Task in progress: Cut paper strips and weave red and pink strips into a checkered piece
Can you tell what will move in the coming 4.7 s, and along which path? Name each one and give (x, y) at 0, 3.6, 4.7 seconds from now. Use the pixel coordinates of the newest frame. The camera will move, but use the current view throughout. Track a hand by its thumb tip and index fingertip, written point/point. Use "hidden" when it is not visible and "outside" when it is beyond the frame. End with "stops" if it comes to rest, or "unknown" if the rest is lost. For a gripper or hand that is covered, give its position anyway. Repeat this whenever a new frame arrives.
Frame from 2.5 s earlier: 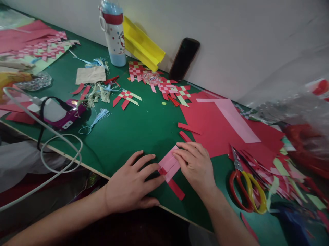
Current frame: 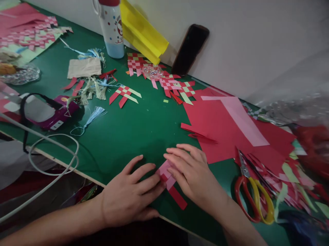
left hand: (159, 213)/(166, 185) (158, 204)/(163, 187) (157, 216)/(165, 186)
right hand: (174, 164)/(165, 155) (181, 176)/(169, 181) (199, 142)/(198, 141)

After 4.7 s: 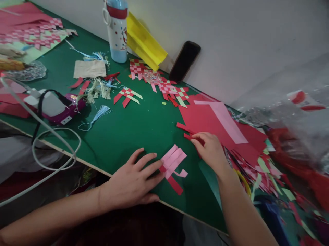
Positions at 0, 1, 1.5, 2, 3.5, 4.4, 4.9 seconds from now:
folded red paper strip: (192, 139) (198, 154) (191, 175) (189, 176) (171, 164) (171, 169) (171, 170)
right hand: (192, 139)/(191, 138) (199, 149)/(198, 148) (196, 176)/(190, 174) (194, 174)/(189, 175) (173, 162)/(170, 162) (177, 167)/(170, 165) (175, 168)/(168, 166)

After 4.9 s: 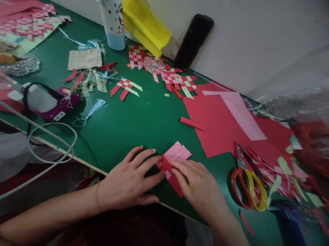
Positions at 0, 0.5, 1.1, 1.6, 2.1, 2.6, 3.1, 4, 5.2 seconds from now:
folded red paper strip: (172, 170) (176, 173) (173, 170) (173, 171) (172, 169) (175, 169) (166, 161) (175, 176) (175, 172)
left hand: (159, 198)/(165, 174) (159, 198)/(165, 175) (159, 197)/(166, 175) (159, 197)/(166, 175) (159, 197)/(166, 175) (159, 199)/(166, 176) (158, 198)/(165, 175) (167, 189)/(166, 176) (164, 179)/(166, 172)
right hand: (177, 168)/(169, 165) (182, 161)/(173, 159) (173, 163)/(174, 164) (174, 163)/(175, 165) (172, 171)/(176, 166) (181, 174)/(180, 169) (172, 166)/(161, 153) (185, 184)/(184, 185) (175, 147)/(175, 148)

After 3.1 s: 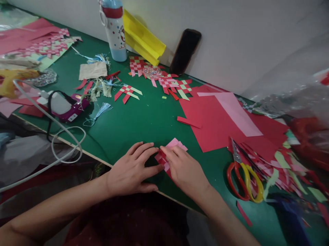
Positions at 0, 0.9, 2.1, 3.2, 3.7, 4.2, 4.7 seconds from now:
folded red paper strip: (164, 155) (172, 168) (172, 165) hidden (173, 165) stops
pink and red paper weave: (164, 156) (171, 158) (170, 156) (170, 158) (171, 158) stops
left hand: (157, 187)/(163, 167) (165, 178)/(164, 168) (162, 170)/(164, 165) (160, 171)/(162, 171) (161, 172)/(163, 170) (160, 163)/(167, 158) (162, 156)/(167, 153)
right hand: (170, 160)/(160, 149) (182, 175)/(181, 176) (172, 142)/(173, 144) (173, 159)/(167, 168) (185, 145)/(183, 137) (182, 168)/(179, 165) (182, 172)/(179, 173)

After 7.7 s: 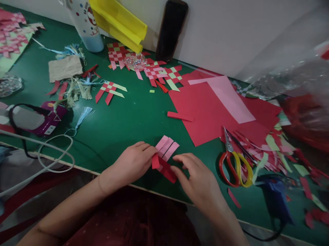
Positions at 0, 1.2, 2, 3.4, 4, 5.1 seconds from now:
folded red paper strip: (164, 165) (159, 161) (153, 157) (153, 157) (156, 155) (168, 165)
left hand: (152, 155)/(155, 157) (156, 165)/(156, 156) (155, 154)/(156, 155) (152, 154)/(154, 157) (156, 153)/(155, 155) (154, 163)/(156, 161)
right hand: (175, 165)/(173, 160) (168, 159)/(166, 153) (171, 142)/(171, 145) (172, 153)/(170, 155) (168, 181)/(162, 181) (172, 154)/(170, 146)

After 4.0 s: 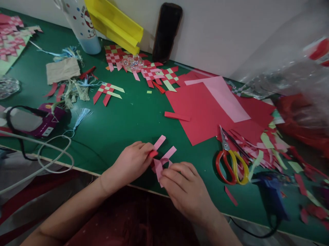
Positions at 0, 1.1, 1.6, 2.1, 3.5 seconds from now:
folded red paper strip: (153, 154) (165, 164) (165, 168) (158, 160) (163, 158)
pink and red paper weave: (161, 160) (161, 158) (161, 157) (160, 154) (160, 151)
left hand: (153, 152)/(153, 155) (152, 162)/(154, 161) (151, 160)/(153, 162) (149, 169)/(156, 158) (153, 163)/(157, 156)
right hand: (165, 179)/(159, 180) (169, 153)/(167, 145) (169, 146)/(171, 135) (156, 174)/(158, 165) (161, 162)/(166, 146)

